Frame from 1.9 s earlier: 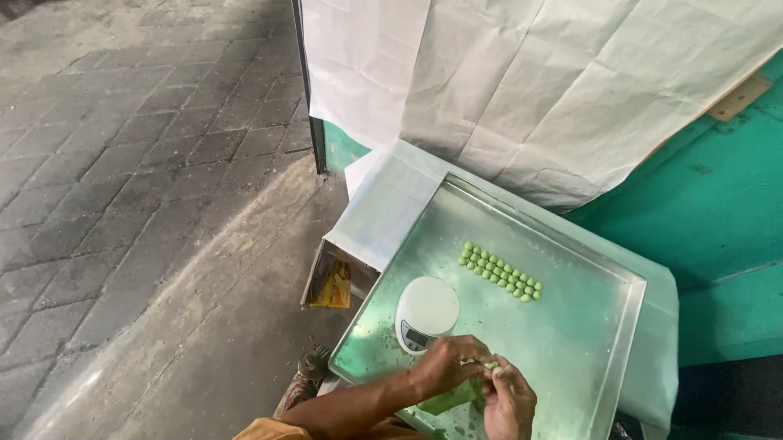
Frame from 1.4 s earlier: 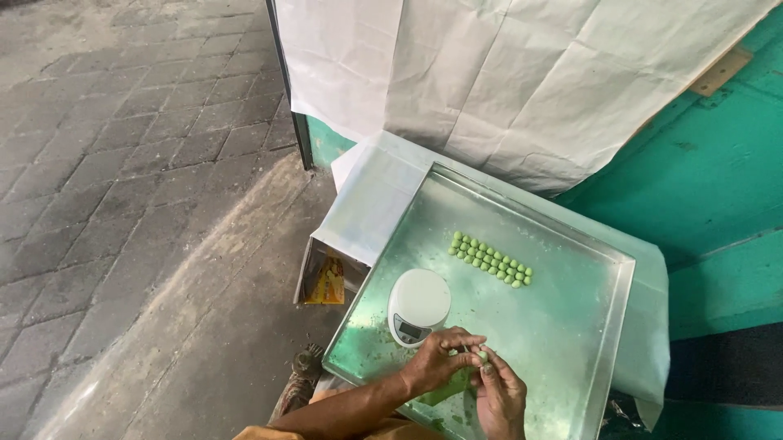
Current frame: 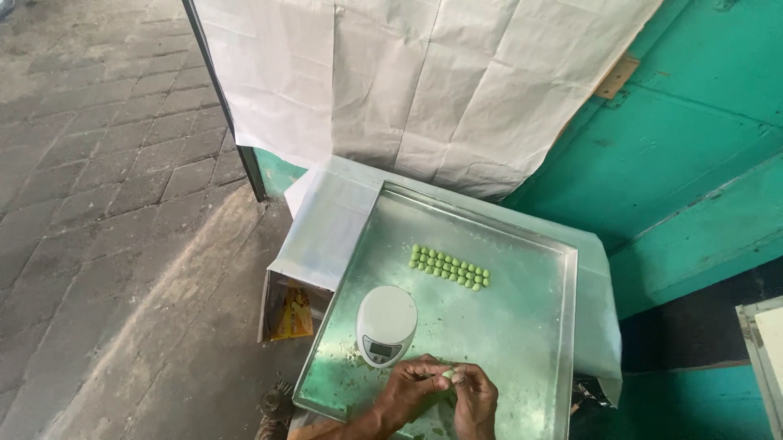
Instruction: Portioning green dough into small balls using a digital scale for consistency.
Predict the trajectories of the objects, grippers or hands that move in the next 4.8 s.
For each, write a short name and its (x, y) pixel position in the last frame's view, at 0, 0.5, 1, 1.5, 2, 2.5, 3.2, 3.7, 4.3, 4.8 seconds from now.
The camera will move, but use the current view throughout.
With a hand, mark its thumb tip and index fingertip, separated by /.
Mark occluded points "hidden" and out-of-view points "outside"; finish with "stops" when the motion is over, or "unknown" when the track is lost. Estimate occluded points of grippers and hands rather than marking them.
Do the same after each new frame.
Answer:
left hand: (450, 379)/(454, 372) (445, 379)/(451, 370) (454, 385)/(452, 383) (452, 373)/(452, 384) (442, 377)/(439, 392) (442, 381)/(446, 376) (445, 367)/(446, 385) (440, 367)/(441, 386) (439, 380)/(444, 361) (447, 384)/(446, 350)
right hand: (456, 371)/(453, 375) (455, 373)/(456, 372) (454, 374)/(451, 377) (451, 386)/(459, 368) (444, 385)/(439, 381) (452, 382)/(454, 371) (443, 380)/(440, 380) (456, 381)/(452, 376) (448, 374)/(445, 367) (458, 374)/(442, 382)

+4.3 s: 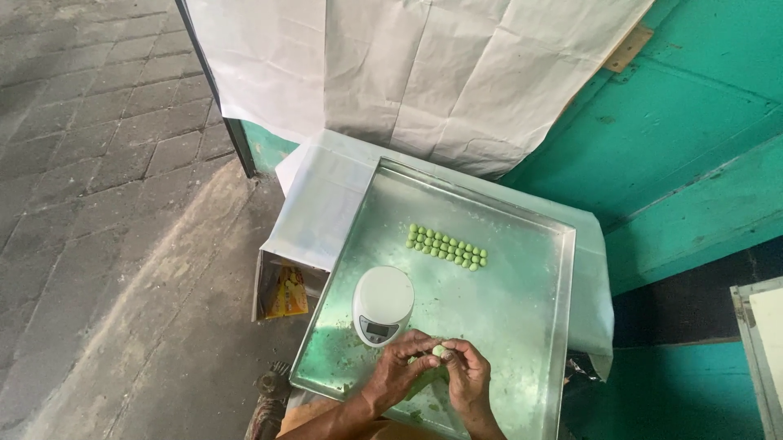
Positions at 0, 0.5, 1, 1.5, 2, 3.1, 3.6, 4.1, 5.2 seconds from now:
left hand: (439, 360)/(444, 341) (447, 364)/(446, 330) (454, 355)/(467, 361) (450, 353)/(454, 372) (428, 337)/(460, 305) (456, 347)/(472, 307) (442, 356)/(465, 314) (429, 354)/(458, 311) (433, 336)/(457, 289)
right hand: (446, 352)/(443, 346) (456, 353)/(441, 361) (446, 362)/(437, 359) (451, 364)/(445, 345) (440, 383)/(461, 339) (463, 352)/(497, 320) (464, 370)/(493, 324) (454, 351)/(481, 304) (432, 351)/(469, 312)

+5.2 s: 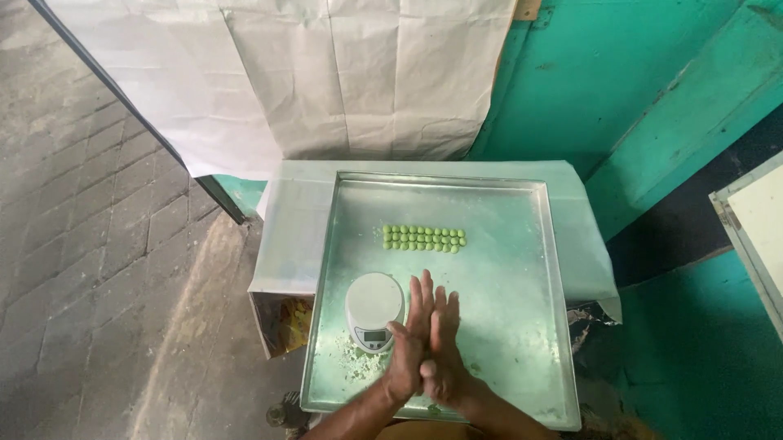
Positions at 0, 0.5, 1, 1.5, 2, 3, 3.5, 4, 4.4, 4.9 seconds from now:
left hand: (394, 330)/(418, 278) (388, 333)/(407, 285) (388, 329)/(408, 279) (414, 326)/(427, 277) (411, 331)/(429, 287) (427, 341)/(435, 300) (400, 329)/(423, 286) (384, 337)/(409, 288) (387, 339)/(410, 293) (391, 342)/(414, 290)
right hand: (417, 343)/(446, 295) (411, 383)/(414, 333) (408, 392)/(415, 322) (410, 375)/(435, 320) (417, 359)/(446, 310) (436, 349)/(458, 285) (440, 359)/(451, 296) (420, 345)/(426, 301) stops

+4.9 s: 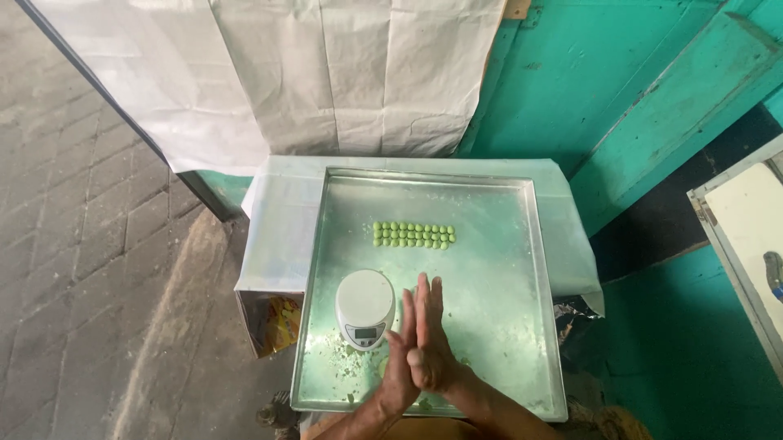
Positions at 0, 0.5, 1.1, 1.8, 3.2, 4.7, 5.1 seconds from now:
left hand: (388, 335)/(409, 284) (371, 323)/(410, 281) (368, 326)/(396, 286) (350, 299)/(387, 277) (339, 334)/(374, 320) (398, 327)/(386, 280) (400, 318)/(387, 274)
right hand: (410, 339)/(417, 297) (414, 347)/(415, 294) (395, 353)/(395, 294) (423, 328)/(416, 312) (447, 248)/(452, 244) (438, 319)/(433, 307) (425, 326)/(421, 306)

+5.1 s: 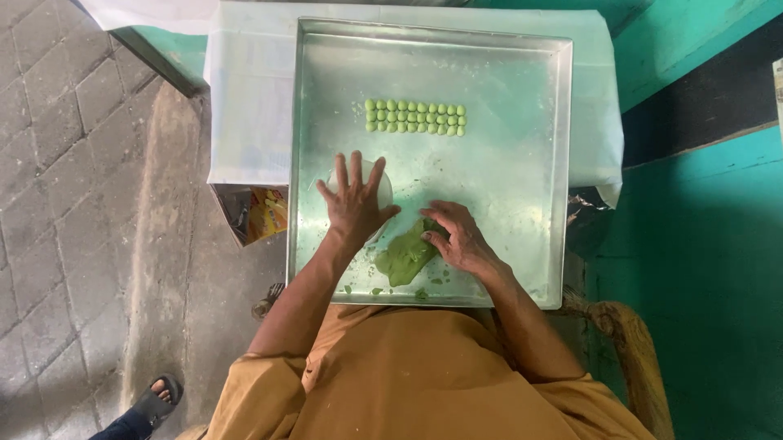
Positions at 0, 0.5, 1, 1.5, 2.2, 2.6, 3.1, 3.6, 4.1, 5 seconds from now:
small green dough piece: hidden hidden hidden hidden (444, 235) (422, 235) (417, 231) (334, 221) (334, 221) (405, 238)
white digital kitchen scale: (358, 199) (343, 218) stops
left hand: (397, 213)/(381, 164) (382, 229)/(374, 189) (422, 250)/(422, 236) (422, 264)/(419, 242) (429, 256)/(424, 234) (420, 235)/(424, 230) (413, 235)/(414, 228) (322, 207)/(328, 202) (316, 219)/(317, 211) (414, 245)/(409, 231)
right hand: (425, 224)/(420, 202) (432, 228)/(426, 207) (424, 254)/(421, 229) (427, 238)/(423, 229) (445, 234)/(444, 218) (425, 243)/(425, 228) (426, 227)/(423, 228) (432, 250)/(428, 240) (435, 249)/(434, 241) (412, 234)/(413, 231)

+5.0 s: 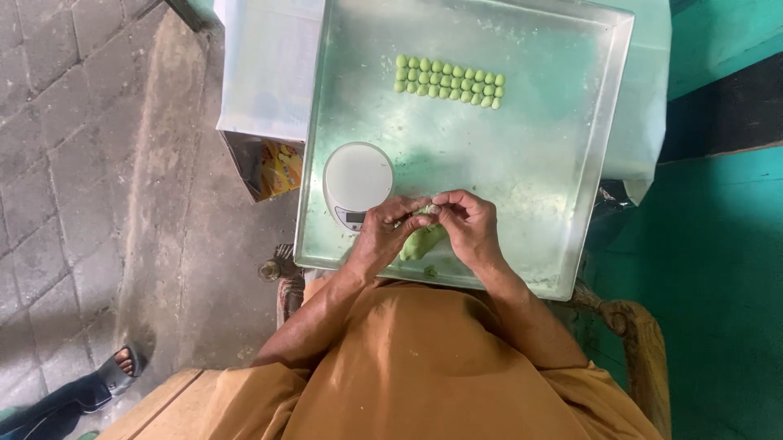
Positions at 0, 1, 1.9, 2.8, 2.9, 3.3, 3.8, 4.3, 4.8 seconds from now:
small green dough piece: (429, 210) (458, 199) (461, 194) (464, 187) (462, 185) (466, 201) (453, 203) (459, 218) (452, 206)
left hand: (437, 220)/(434, 203) (458, 210)/(455, 190) (453, 186)/(455, 189) (464, 188)/(466, 174) (460, 186)/(463, 188) (461, 212)/(466, 226) (454, 211)/(457, 194) (457, 230)/(449, 209) (454, 217)/(449, 206)
right hand: (434, 207)/(435, 203) (459, 197)/(462, 186) (458, 199)/(462, 176) (468, 183)/(458, 182) (465, 184)/(462, 184) (464, 199)/(462, 188) (463, 209)/(449, 190) (463, 217)/(445, 219) (457, 217)/(443, 202)

